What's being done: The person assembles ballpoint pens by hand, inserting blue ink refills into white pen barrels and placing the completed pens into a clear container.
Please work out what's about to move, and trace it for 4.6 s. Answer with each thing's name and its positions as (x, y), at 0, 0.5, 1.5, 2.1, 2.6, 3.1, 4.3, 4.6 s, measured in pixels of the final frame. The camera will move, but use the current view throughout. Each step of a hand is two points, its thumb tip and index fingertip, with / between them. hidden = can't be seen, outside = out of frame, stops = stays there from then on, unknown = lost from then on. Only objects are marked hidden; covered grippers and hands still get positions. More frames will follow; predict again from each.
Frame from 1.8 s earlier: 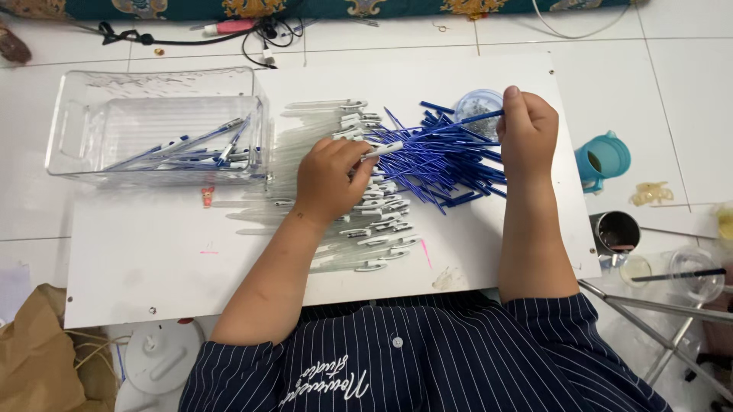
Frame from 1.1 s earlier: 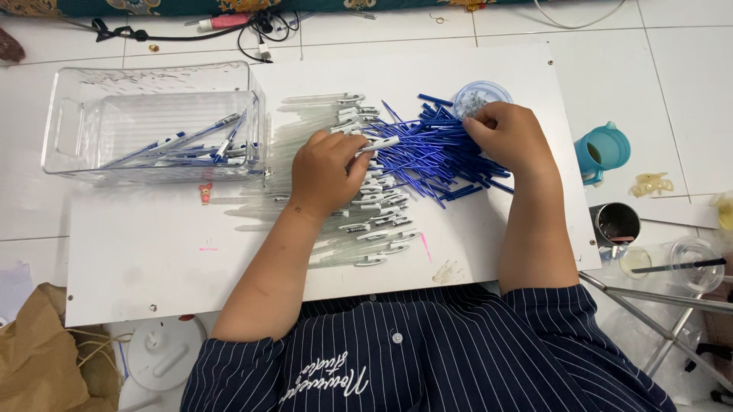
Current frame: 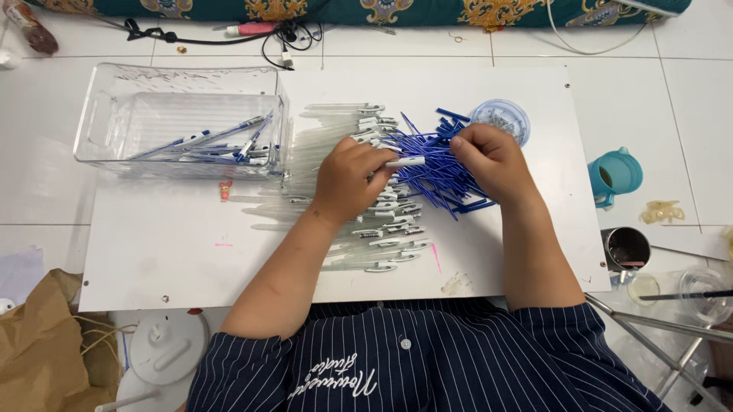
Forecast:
clear pen with white clip: (388, 165) (383, 163) (351, 172) hidden hidden hidden hidden hidden
clear pen with white clip: (226, 132) (226, 132) (226, 132) (228, 127) (344, 126) (393, 151) (369, 144) (393, 163)
left hand: (391, 167)/(396, 157) (386, 165)/(391, 160) (355, 185)/(360, 167) (217, 137)/(224, 130) (331, 134)/(339, 121) (374, 159)/(384, 147) (353, 147)/(361, 139) (370, 157)/(388, 157)
right hand: (453, 137)/(452, 150) (452, 145)/(455, 139) (511, 126)/(509, 115) (510, 120)/(504, 116) (465, 133)/(460, 122) (443, 150)/(440, 141) (476, 150)/(472, 141) (445, 139)/(426, 151)

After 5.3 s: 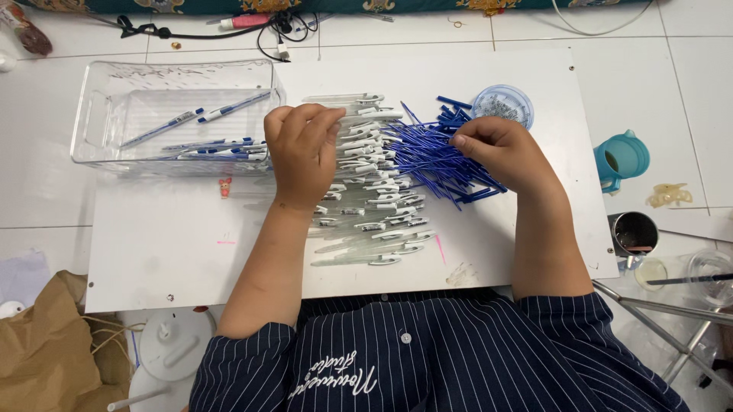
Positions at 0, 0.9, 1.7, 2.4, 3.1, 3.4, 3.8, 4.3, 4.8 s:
clear pen with white clip: (344, 118) (381, 126) (330, 144) (335, 152) hidden hidden hidden hidden hidden
clear pen with white clip: (235, 106) (235, 106) (235, 106) (235, 106) (235, 106) (235, 106) (232, 112) (264, 154) (391, 177)
thin blue ink refill: (429, 141) (413, 150) hidden hidden hidden hidden hidden hidden hidden
left hand: (332, 118)/(344, 112) (367, 140)/(370, 130) (316, 161)/(316, 150) (323, 164)/(324, 153) (319, 171)/(340, 158) (215, 111)/(224, 86) (205, 116)/(213, 113) (293, 123)/(281, 120) (402, 178)/(410, 157)
right hand: (455, 137)/(454, 140) (429, 153)/(427, 145) (351, 217)/(347, 213) (354, 213)/(354, 213) (518, 104)/(515, 102) (530, 105)/(527, 101) (521, 113)/(520, 109) (472, 128)/(471, 121) (413, 175)/(411, 171)

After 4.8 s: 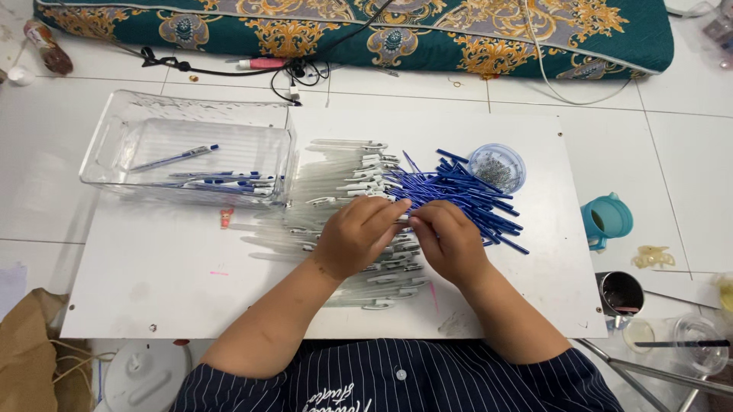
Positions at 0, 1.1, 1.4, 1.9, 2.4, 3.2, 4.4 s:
clear pen with white clip: (392, 219) (367, 194) (366, 196) (381, 212) (374, 202) (377, 195) (363, 187)
dark blue pen tube: hidden (491, 169) (472, 179) hidden hidden hidden hidden
thin blue ink refill: hidden hidden hidden hidden (407, 208) (417, 191) hidden
left hand: (400, 220)/(411, 201) (377, 200)/(370, 197) (376, 199)/(370, 194) (375, 201)/(387, 205) (368, 192)/(380, 196) (370, 194)/(381, 187) (353, 197)/(369, 179)
right hand: (411, 218)/(410, 214) (522, 155)/(511, 180) (477, 180)/(478, 193) (409, 220)/(405, 207) (416, 211)/(411, 207) (448, 192)/(443, 183) (477, 181)/(471, 176)

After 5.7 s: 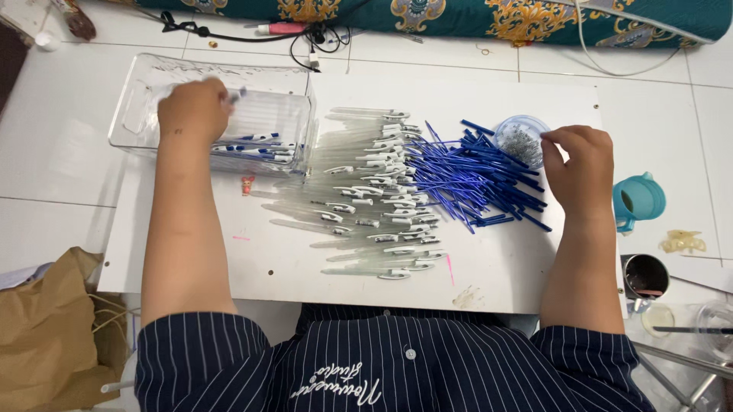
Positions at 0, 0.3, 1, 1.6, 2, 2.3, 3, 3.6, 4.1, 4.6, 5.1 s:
clear pen with white clip: (212, 101) (362, 131) (425, 177) (441, 155) (423, 142) (385, 146) (392, 157) (403, 134) (411, 108) (417, 132) (447, 133)
dark blue pen tube: hidden hidden hidden hidden (497, 141) (528, 149) (495, 151) hidden hidden hidden hidden
thin blue ink refill: hidden hidden hidden hidden hidden hidden hidden (449, 162) (477, 143) (460, 164) hidden
left hand: (227, 104)/(222, 103) (371, 141)/(380, 122) (439, 194)/(436, 175) (422, 179)/(411, 178) (407, 160)/(407, 154) (373, 155)/(364, 167) (384, 163)/(363, 176) (387, 132)/(397, 135) (396, 118)/(395, 116) (395, 138)/(396, 140) (432, 140)/(438, 150)
right hand: (545, 140)/(542, 137) (457, 171)/(454, 148) (484, 185)/(487, 179) (511, 147)/(515, 149) (522, 129)/(524, 137) (555, 147)/(550, 147) (494, 152)/(515, 166) (458, 172)/(490, 182) (503, 162)/(544, 179) (492, 169)/(487, 176) (445, 171)/(445, 156)

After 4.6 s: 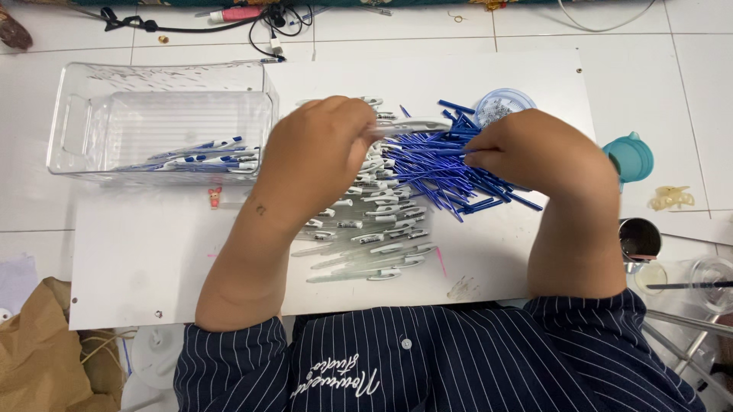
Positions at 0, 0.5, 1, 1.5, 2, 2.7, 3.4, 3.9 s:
clear pen with white clip: (384, 129) (416, 129) (339, 177) hidden hidden hidden hidden hidden
clear pen with white clip: hidden hidden hidden hidden (199, 144) (343, 117) (359, 130) (353, 159)
dark blue pen tube: hidden hidden hidden hidden hidden hidden (448, 111) (466, 153)
left hand: (362, 135)/(363, 138) (403, 133)/(411, 144) (332, 186)/(340, 174) (256, 139)/(270, 129) (199, 134)/(201, 146) (342, 123)/(349, 129) (365, 139)/(364, 137) (353, 166)/(359, 155)
right hand: (473, 155)/(468, 163) (421, 165)/(420, 148) (518, 110)/(515, 112) (525, 109)/(526, 109) (516, 117)/(512, 115) (443, 113)/(441, 93) (486, 93)/(480, 115) (473, 152)/(467, 144)

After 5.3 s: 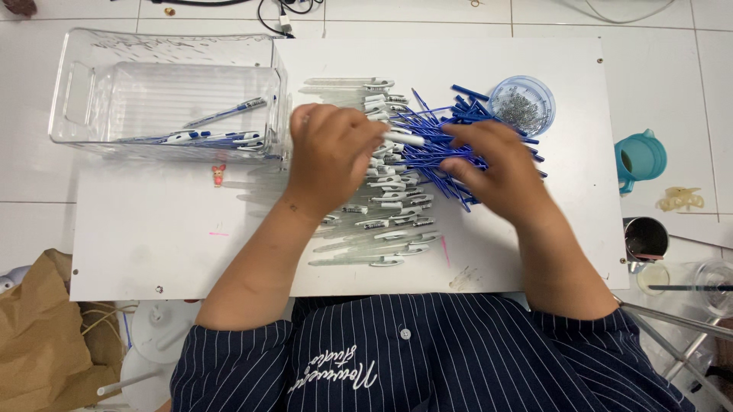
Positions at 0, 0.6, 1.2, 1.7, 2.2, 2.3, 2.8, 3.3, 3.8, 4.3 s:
clear pen with white clip: (380, 134) (348, 142) hidden hidden hidden hidden hidden hidden hidden hidden
clear pen with white clip: (226, 113) (226, 113) (226, 111) (354, 120) (399, 153) (403, 152) (381, 134) (385, 142) (373, 130) (387, 141)
left hand: (377, 134)/(383, 133) (348, 159)/(354, 143) (233, 116)/(233, 98) (348, 127)/(348, 112) (401, 156)/(398, 148) (405, 155)/(403, 148) (381, 140)/(379, 131) (381, 143)/(381, 142) (366, 130)/(370, 128) (378, 136)/(383, 138)
right hand: (440, 160)/(443, 127) (517, 108)/(513, 108) (528, 106)/(525, 99) (473, 127)/(469, 119) (449, 146)/(445, 146) (450, 143)/(450, 145) (512, 103)/(514, 111) (500, 125)/(499, 111) (470, 145)/(466, 135) (457, 147)/(456, 123)

